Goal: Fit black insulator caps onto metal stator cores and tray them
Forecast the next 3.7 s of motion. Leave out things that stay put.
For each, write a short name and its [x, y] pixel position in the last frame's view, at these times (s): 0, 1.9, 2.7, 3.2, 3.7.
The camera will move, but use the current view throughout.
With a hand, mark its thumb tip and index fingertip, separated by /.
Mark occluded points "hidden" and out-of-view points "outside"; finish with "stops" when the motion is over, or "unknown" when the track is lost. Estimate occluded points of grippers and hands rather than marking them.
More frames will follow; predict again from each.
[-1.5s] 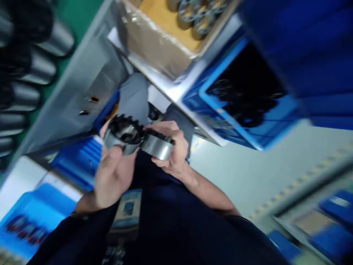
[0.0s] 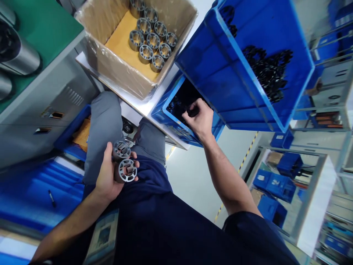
metal stator core: [122, 150] hidden [124, 164] [112, 162] [108, 161]
metal stator core: [127, 171] hidden [113, 195] [115, 192] [116, 189]
black insulator cap: [192, 111] [116, 165] [131, 170] [127, 164] [121, 160]
black insulator cap: hidden [134, 186] [140, 165] [143, 156] [140, 136]
right hand: [184, 111]/[187, 108] [135, 180]/[110, 189] [156, 181]/[130, 188] [146, 185]/[132, 180] [138, 157]/[120, 156]

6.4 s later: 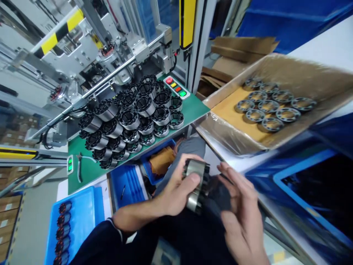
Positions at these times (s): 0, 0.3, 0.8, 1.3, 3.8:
metal stator core: [195, 172] [234, 131] [212, 95] [205, 98] [187, 107]
black insulator cap: [206, 174] [238, 125] [214, 94] [207, 97] [187, 103]
left hand: [204, 174]/[203, 165] [270, 144]/[247, 120] [215, 111]/[215, 92] [221, 110]/[212, 94] unknown
right hand: [215, 203]/[221, 169] [197, 193]/[214, 167] [197, 211]/[195, 191] [204, 209]/[199, 191] outside

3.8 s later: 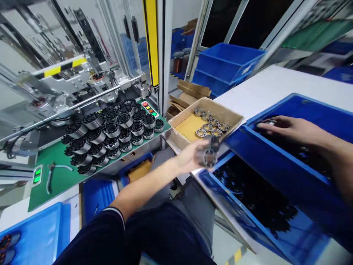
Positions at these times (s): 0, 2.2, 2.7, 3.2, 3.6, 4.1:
metal stator core: hidden hidden [158, 184] [157, 169] [155, 168] [155, 165]
black insulator cap: [268, 124] [166, 179] [166, 181] [162, 170] [158, 168] [159, 165]
black insulator cap: hidden [179, 192] [179, 192] [174, 182] [163, 187] hidden
right hand: [255, 123]/[266, 130] [163, 191]/[167, 167] [158, 193]/[166, 172] [168, 189]/[180, 173] [154, 198]/[158, 195] unknown

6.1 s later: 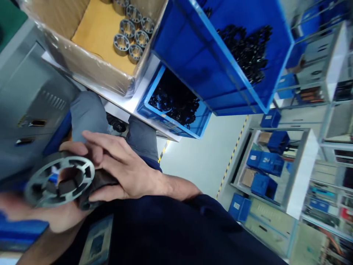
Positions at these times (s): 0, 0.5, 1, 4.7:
metal stator core: [61, 180] [80, 165] [93, 155] [73, 166]
metal stator core: [97, 188] [100, 180] [102, 174] hidden
black insulator cap: hidden hidden [182, 113] [93, 161]
right hand: [86, 190]/[89, 168] [176, 122]/[172, 118] [175, 115]/[177, 113] [87, 195]/[94, 162]

